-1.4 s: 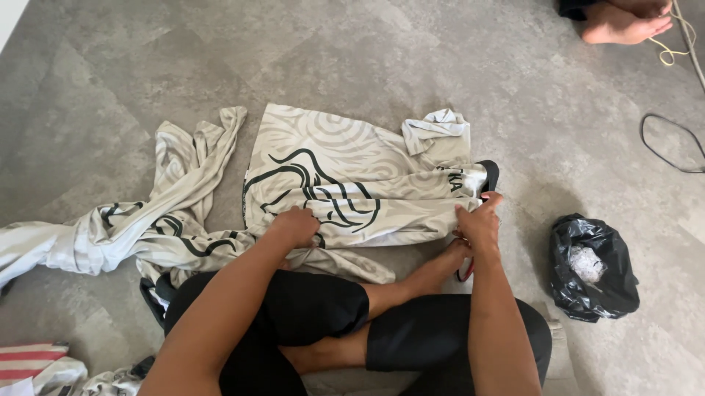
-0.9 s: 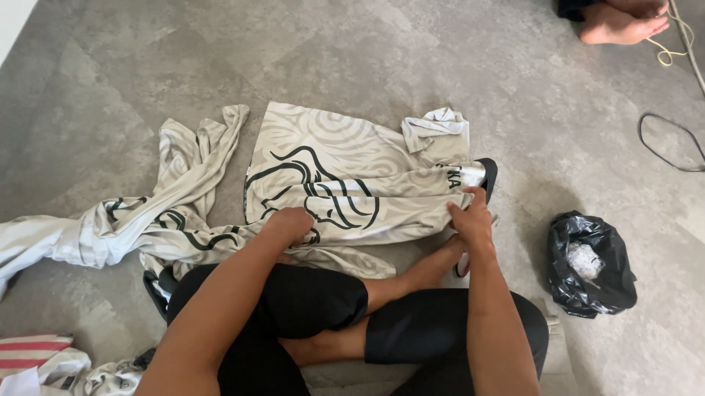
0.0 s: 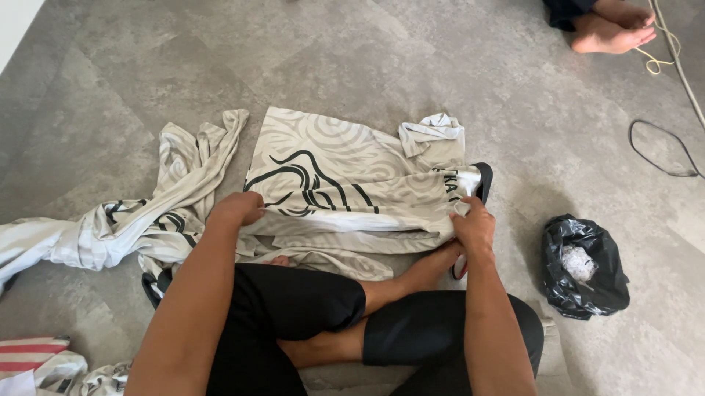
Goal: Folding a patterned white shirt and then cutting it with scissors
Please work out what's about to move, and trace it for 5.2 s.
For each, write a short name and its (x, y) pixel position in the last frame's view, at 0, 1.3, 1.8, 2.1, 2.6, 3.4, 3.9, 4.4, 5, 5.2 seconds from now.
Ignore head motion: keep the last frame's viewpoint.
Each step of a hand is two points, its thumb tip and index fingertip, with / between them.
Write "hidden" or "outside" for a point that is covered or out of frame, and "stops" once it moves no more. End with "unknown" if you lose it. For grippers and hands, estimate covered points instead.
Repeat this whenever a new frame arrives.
left hand: (265, 213)/(263, 207) (249, 193)/(246, 187) (258, 212)/(254, 212) (290, 226)/(285, 218) (296, 217)/(288, 207) (305, 210)/(301, 186) (303, 214)/(290, 172) (303, 222)/(289, 176) (310, 222)/(302, 175) (306, 213)/(299, 178)
right hand: (453, 215)/(463, 201) (462, 211)/(470, 199) (458, 214)/(459, 211) (421, 219)/(431, 204) (422, 208)/(426, 195) (414, 217)/(422, 204) (404, 232)/(414, 191) (406, 235)/(405, 198) (411, 225)/(416, 188) (415, 209)/(418, 195)

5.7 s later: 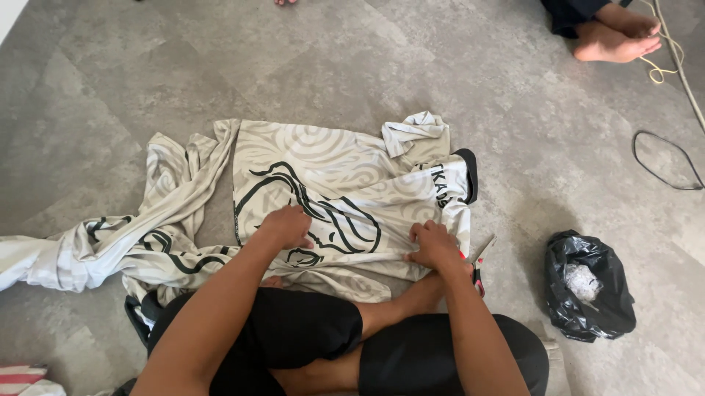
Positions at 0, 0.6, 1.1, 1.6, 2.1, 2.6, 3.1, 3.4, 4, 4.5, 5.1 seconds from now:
left hand: (311, 251)/(300, 238) (310, 272)/(301, 251) (318, 254)/(309, 251) (307, 256)/(306, 248) (299, 239)/(296, 229) (264, 223)/(264, 215) (247, 210)/(246, 203) (240, 195)/(235, 192) (253, 233)/(247, 230) (282, 240)/(268, 211) (292, 228)/(283, 212)
right hand: (406, 259)/(415, 243) (413, 246)/(414, 246) (416, 232)/(419, 235) (408, 238)/(420, 235) (429, 232)/(434, 225) (446, 231)/(443, 225) (461, 231)/(459, 220) (458, 225)/(461, 211) (422, 234)/(432, 241) (415, 254)/(417, 218) (429, 233)/(436, 213)

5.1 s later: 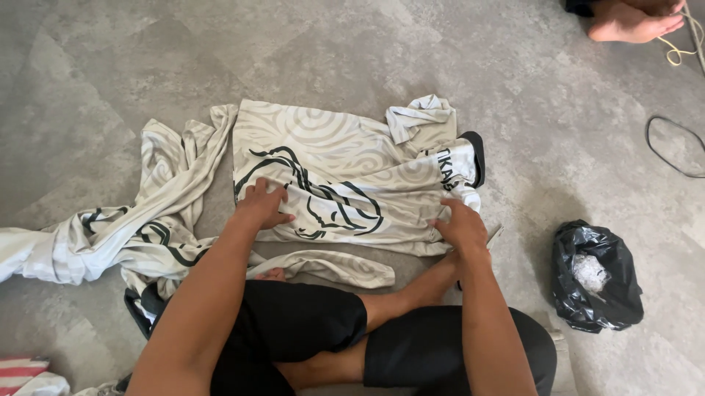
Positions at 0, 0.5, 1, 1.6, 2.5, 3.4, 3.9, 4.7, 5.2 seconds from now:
white patterned shirt with black collar and KARTIKA 05 lettering: (354, 179) (354, 183) (355, 189) (356, 186) (357, 183) (366, 171) (364, 170) (358, 173) (354, 175)
left hand: (293, 218)/(283, 201) (286, 227)/(281, 219) (275, 256)/(255, 249) (303, 233)/(297, 196) (396, 209)/(395, 171) (422, 137)/(423, 113) (360, 173)/(351, 137) (284, 180)/(268, 147) (290, 232)/(288, 205)
right hand: (434, 223)/(442, 202) (437, 247)/(438, 232) (438, 223)/(440, 235) (439, 237)/(439, 212) (379, 258)/(400, 211) (378, 249)/(404, 202) (376, 251)/(403, 203) (374, 257)/(401, 205) (374, 257)/(398, 207)

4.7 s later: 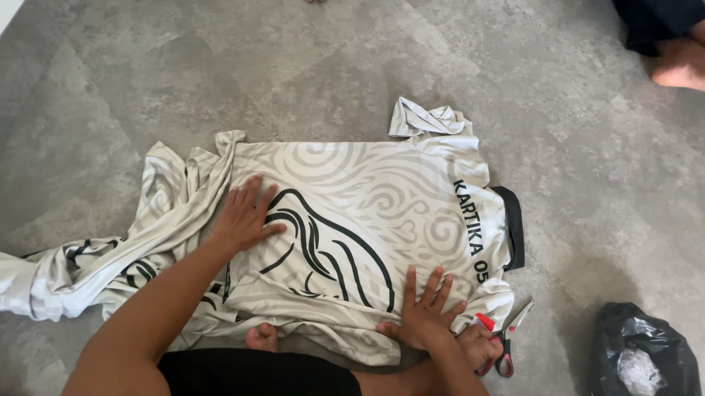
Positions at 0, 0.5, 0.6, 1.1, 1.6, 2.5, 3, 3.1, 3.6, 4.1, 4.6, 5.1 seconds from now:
white patterned shirt with black collar and KARTIKA 05 lettering: (369, 225) (363, 229) (359, 233) (357, 233) (357, 241) (361, 237) (361, 236) (362, 235) (361, 229) stops
left hand: (287, 225)/(273, 185) (285, 287)/(287, 253) (276, 307)/(287, 265) (252, 293)/(252, 282) (248, 290)/(249, 281) (244, 279)/(245, 268) (243, 276)/(245, 262) (240, 269)/(242, 256) (230, 255)/(232, 247) (239, 300)/(227, 252) (225, 288)/(219, 242) (243, 257)/(236, 240)
right hand: (376, 328)/(414, 268) (376, 330)/(410, 271) (371, 333)/(410, 274) (380, 336)/(399, 286) (464, 338)/(474, 319) (486, 300)/(484, 291) (483, 332)/(475, 285) (486, 333)/(476, 288) (505, 291)/(498, 281) (497, 308)/(501, 289) (500, 298)/(503, 295) (484, 292)/(481, 283)

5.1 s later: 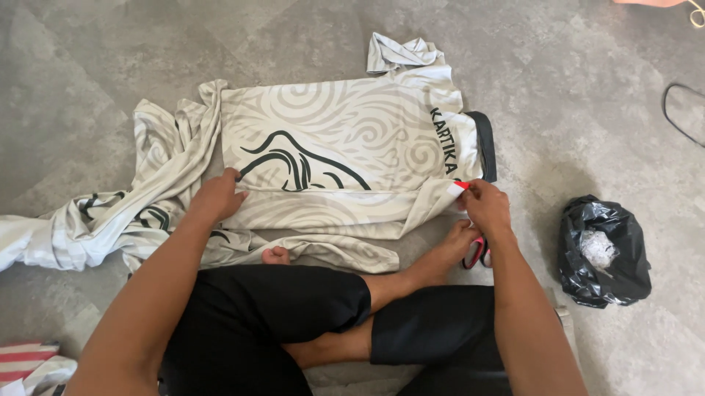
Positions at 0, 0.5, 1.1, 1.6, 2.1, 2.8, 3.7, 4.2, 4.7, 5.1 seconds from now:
left hand: (245, 192)/(236, 179) (261, 201)/(250, 197) (245, 215)/(252, 199) (276, 202)/(252, 198) (270, 204)/(262, 169) (270, 204)/(261, 169) (270, 204)/(261, 170) (254, 183)/(253, 176) (240, 181)/(241, 177) (231, 182)/(232, 179)
right hand: (466, 194)/(463, 189) (481, 197)/(486, 185) (482, 212)/(485, 211) (472, 206)/(474, 208) (486, 220)/(485, 219) (479, 204)/(485, 205) (486, 204)/(496, 205) (487, 198)/(495, 197) (446, 194)/(451, 189) (477, 197)/(475, 194)

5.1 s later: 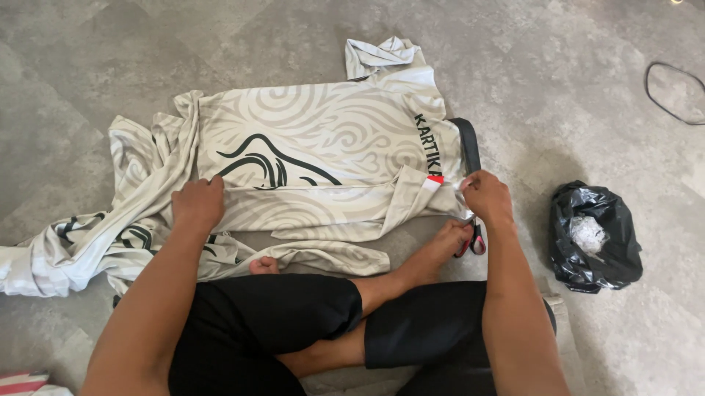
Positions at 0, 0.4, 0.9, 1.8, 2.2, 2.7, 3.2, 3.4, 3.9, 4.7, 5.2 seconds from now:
left hand: (214, 192)/(215, 190) (211, 196)/(212, 193) (208, 194)/(209, 189) (216, 194)/(206, 191) (229, 201)/(212, 176) (303, 249)/(304, 233) (291, 254)/(294, 238) (287, 247)/(282, 238) (283, 254)/(283, 249) (300, 234)/(308, 227) (288, 234)/(299, 227)
right hand: (464, 190)/(461, 186) (456, 200)/(455, 195) (450, 207)/(458, 196) (455, 192)/(458, 189) (460, 193)/(460, 188) (446, 201)/(448, 179) (453, 202)/(449, 169) (448, 203)/(449, 168) (444, 200)/(448, 167) stops

